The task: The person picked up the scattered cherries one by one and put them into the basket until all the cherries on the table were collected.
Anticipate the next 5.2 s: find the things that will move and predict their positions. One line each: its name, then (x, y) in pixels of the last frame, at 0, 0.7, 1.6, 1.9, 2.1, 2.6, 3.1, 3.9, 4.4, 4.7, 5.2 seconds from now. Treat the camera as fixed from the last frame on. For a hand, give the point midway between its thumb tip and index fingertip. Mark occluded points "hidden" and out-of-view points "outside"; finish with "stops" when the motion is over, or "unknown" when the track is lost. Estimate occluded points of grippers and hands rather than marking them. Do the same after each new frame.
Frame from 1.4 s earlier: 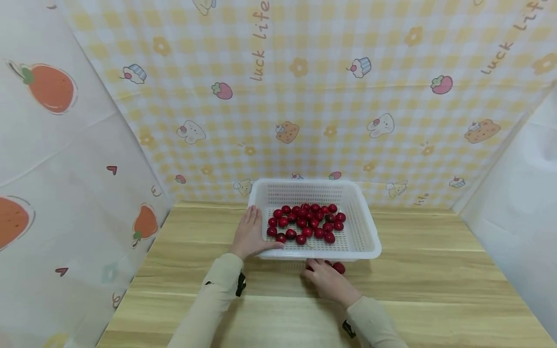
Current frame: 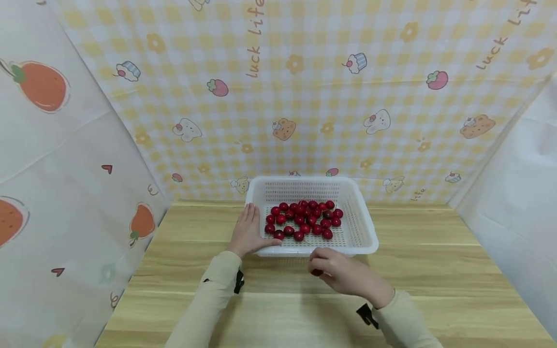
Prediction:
red cherry: (317, 272) (298, 200) (288, 209) (288, 208) (288, 207) (292, 208) hidden hidden hidden hidden hidden
red cherry: (324, 261) (324, 261) (324, 261) (324, 261) (324, 261) (324, 261) (324, 261) hidden hidden (317, 275) (322, 214)
right hand: (311, 277) (295, 204) (289, 211) (290, 213) (291, 214) (293, 212) (313, 266) (321, 276) (317, 280) (312, 279) (315, 223)

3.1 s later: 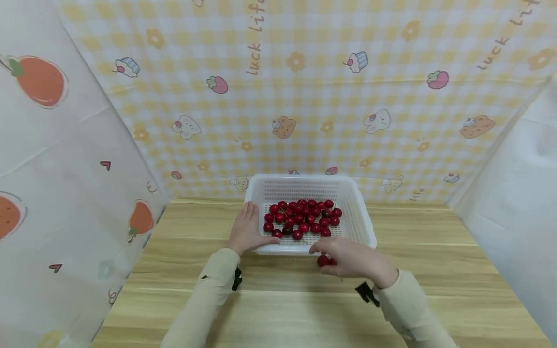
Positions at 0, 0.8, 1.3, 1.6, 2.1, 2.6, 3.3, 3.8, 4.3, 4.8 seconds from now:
red cherry: (323, 260) hidden hidden (316, 274) (322, 213) (309, 211) (310, 227) (316, 244) stops
right hand: (312, 265) (319, 274) (316, 279) (311, 278) (314, 222) (306, 222) (308, 233) (306, 235) (309, 236) (328, 290)

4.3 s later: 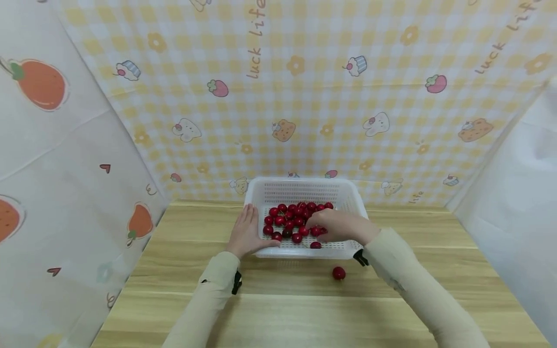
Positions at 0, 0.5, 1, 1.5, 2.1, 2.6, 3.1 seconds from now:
red cherry: (339, 273) (338, 270) (338, 268) (338, 284) (337, 256) (322, 207) (315, 209)
right hand: (309, 239) (328, 293) (336, 287) (333, 289) (331, 263) (319, 214) (316, 212)

